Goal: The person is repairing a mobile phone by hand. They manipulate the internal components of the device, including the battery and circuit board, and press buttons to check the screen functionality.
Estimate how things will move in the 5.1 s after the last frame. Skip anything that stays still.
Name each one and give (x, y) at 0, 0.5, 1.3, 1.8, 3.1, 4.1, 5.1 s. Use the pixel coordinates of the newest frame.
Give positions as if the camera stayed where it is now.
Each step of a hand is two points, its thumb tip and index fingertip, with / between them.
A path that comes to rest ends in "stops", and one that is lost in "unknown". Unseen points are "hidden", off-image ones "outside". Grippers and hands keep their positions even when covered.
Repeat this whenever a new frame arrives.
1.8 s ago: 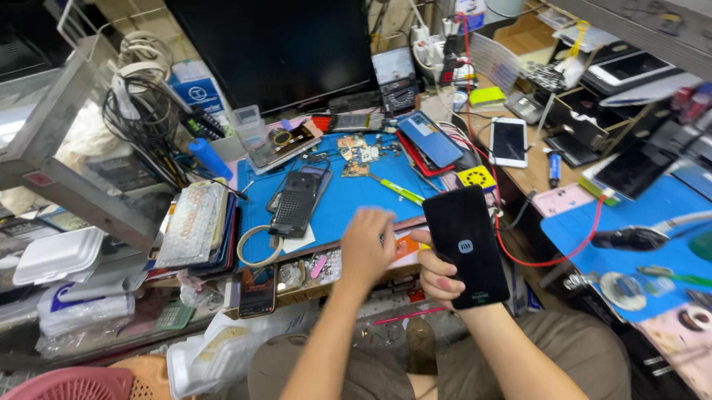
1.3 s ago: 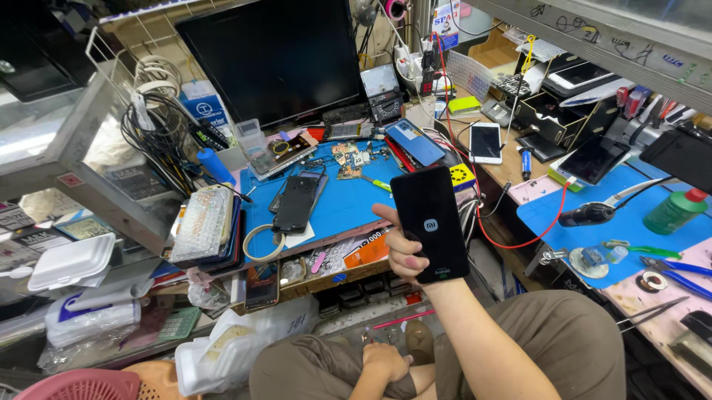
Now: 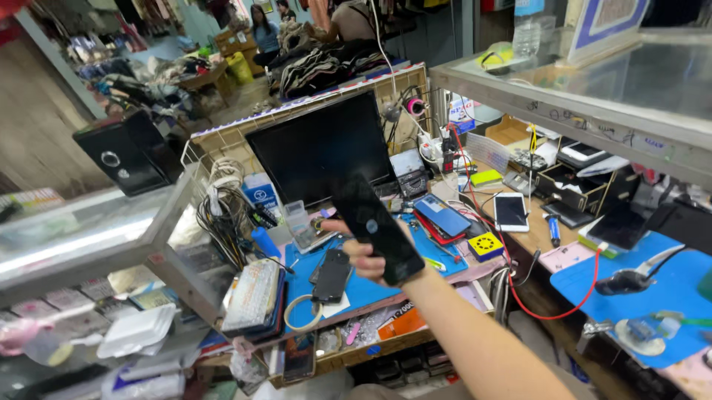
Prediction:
black Xiaomi smartphone without back cover: (377, 230) (411, 291) (405, 280) (406, 272) (405, 277) (406, 271) (401, 271)
left hand: (373, 383)/(371, 385) (361, 301)/(368, 295) (385, 275)/(383, 279) (373, 257)/(367, 263) (370, 241)/(372, 242) (376, 262)/(375, 258) (375, 262)/(374, 259)
right hand: (371, 209)/(327, 227) (403, 279)/(381, 289) (423, 268)/(389, 277) (427, 264)/(393, 271) (428, 275)/(396, 280) (407, 300)/(415, 266) (402, 297)/(405, 270)

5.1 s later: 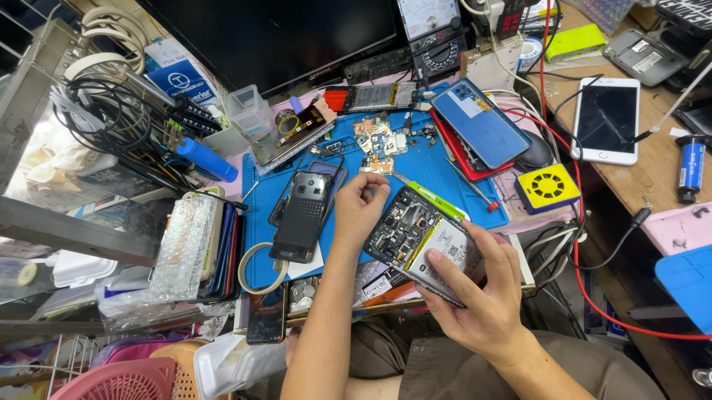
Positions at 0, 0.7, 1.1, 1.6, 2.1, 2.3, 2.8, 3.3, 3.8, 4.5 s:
black Xiaomi smartphone without back cover: (425, 244) (418, 251) (438, 235) (445, 232) (455, 228) (457, 226) (466, 219) (468, 219) (477, 217) (470, 222)
left hand: (386, 188)/(385, 183) (385, 189)/(385, 183) (387, 188)/(387, 183) (388, 188)/(388, 183) (388, 188)/(389, 183) (388, 186)/(387, 182) (429, 283)/(420, 282) (458, 295)/(459, 299) (391, 277)/(385, 267) (473, 333)/(479, 327)
right hand: (423, 285)/(433, 251) (418, 290)/(428, 257) (472, 256)/(433, 229) (493, 233)/(429, 226) (502, 227)/(436, 222) (504, 226)/(437, 221) (512, 220)/(445, 214) (515, 223)/(445, 217) (524, 222)/(455, 209) (523, 227)/(449, 218)

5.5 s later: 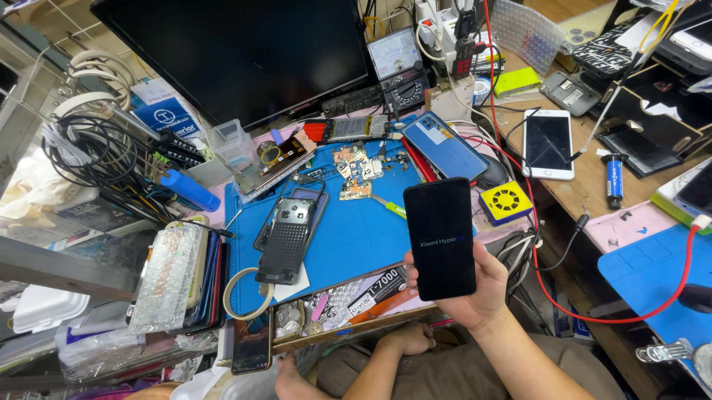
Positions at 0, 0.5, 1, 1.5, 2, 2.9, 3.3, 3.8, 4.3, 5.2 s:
black Xiaomi smartphone without back cover: (441, 239) (442, 236) (431, 242) (431, 238) (427, 243) (422, 246) (419, 249) (427, 243) (427, 243) (422, 247)
left hand: (435, 345)/(432, 337) (440, 346)/(436, 339) (400, 285)/(399, 272) (411, 286)/(416, 269) (405, 286)/(411, 264) (406, 289)/(412, 274) (397, 284)/(405, 262) (390, 281)/(388, 272) (412, 294)/(416, 280) (400, 257)/(393, 262)
right hand: (481, 239)/(422, 233) (484, 238)/(423, 231) (473, 244)/(422, 236) (472, 244)/(419, 235) (468, 248)/(420, 236) (466, 250)/(411, 241) (460, 250)/(415, 242) (469, 243)/(411, 241) (468, 242)/(410, 238) (462, 247)/(418, 241)

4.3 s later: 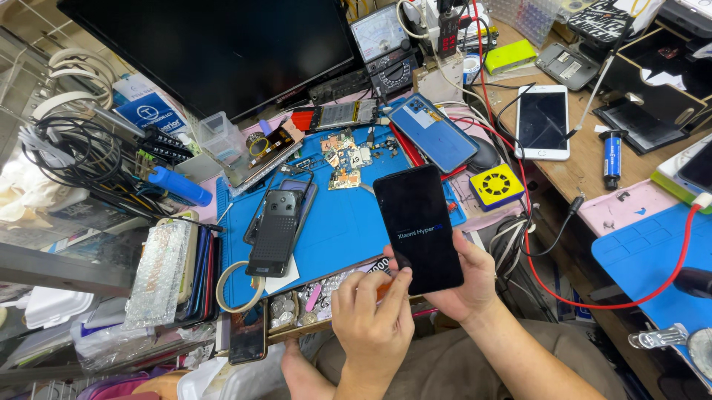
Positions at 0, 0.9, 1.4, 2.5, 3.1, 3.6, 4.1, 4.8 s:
black Xiaomi smartphone without back cover: (418, 230) (414, 235) (412, 237) (430, 220) (423, 223) (418, 232) (379, 273) (366, 295)
left hand: (404, 283)/(407, 269) (390, 246)/(383, 251) (385, 252)/(381, 252) (433, 328)/(430, 319) (426, 342)/(424, 337) (428, 341)/(425, 338) (340, 308)/(324, 233) (346, 319)/(352, 296)
right hand: (461, 228)/(402, 226) (455, 233)/(410, 228) (453, 241)/(406, 235) (477, 222)/(412, 215) (464, 220)/(408, 214) (459, 231)/(399, 228) (398, 318)/(388, 271) (401, 327)/(376, 286)

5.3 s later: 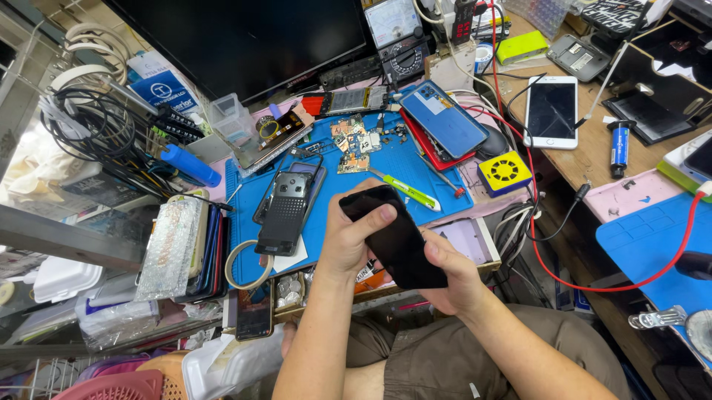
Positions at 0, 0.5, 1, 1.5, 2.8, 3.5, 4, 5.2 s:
black Xiaomi smartphone without back cover: (394, 238) (391, 243) (388, 247) (390, 255) (398, 237) (407, 231) (415, 221) (406, 233)
left hand: (391, 212)/(393, 205) (382, 225)/(392, 215) (382, 237)/(380, 226) (394, 245)/(394, 235) (383, 216)/(387, 189) (352, 214)/(346, 187) outside/(436, 367) (401, 260)/(399, 231)
right hand: (431, 245)/(383, 240) (427, 255)/(386, 247) (424, 261)/(381, 251) (424, 257)/(396, 247) (437, 244)/(401, 218) (448, 236)/(405, 199) (455, 229)/(414, 197) (397, 273)/(404, 243)

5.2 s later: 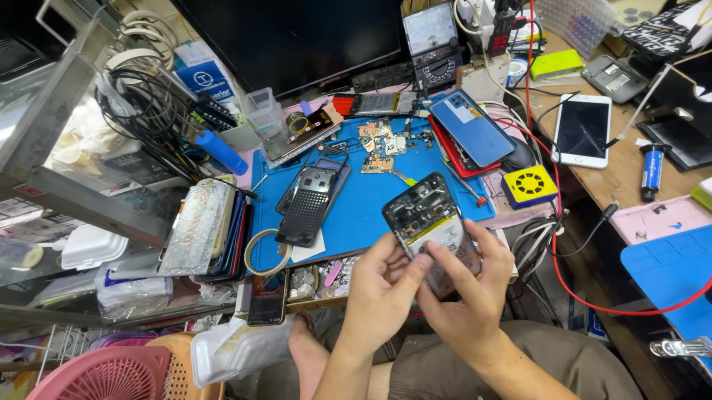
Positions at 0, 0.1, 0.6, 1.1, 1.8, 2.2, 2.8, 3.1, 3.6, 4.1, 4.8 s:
black Xiaomi smartphone without back cover: (434, 234) (423, 238) (412, 270) (413, 275) (408, 277) (409, 279) (410, 283) (408, 284) (410, 285) (413, 284) (405, 271)
left hand: (427, 261)/(426, 232) (417, 257)/(418, 237) (404, 280)/(406, 264) (405, 285)/(403, 271) (401, 287)/(399, 272) (404, 287)/(399, 271) (404, 292)/(400, 277) (403, 291)/(399, 274) (403, 293)/(401, 276) (407, 290)/(400, 284) (406, 276)/(398, 251)
right hand: (420, 274)/(433, 244) (417, 282)/(427, 245) (446, 256)/(444, 242) (437, 262)/(441, 252) (438, 261)/(438, 248) (429, 268)/(431, 255) (429, 271)/(434, 261) (428, 270)/(431, 261) (430, 270)/(431, 263) (432, 268)/(434, 260) (427, 266)/(430, 241)

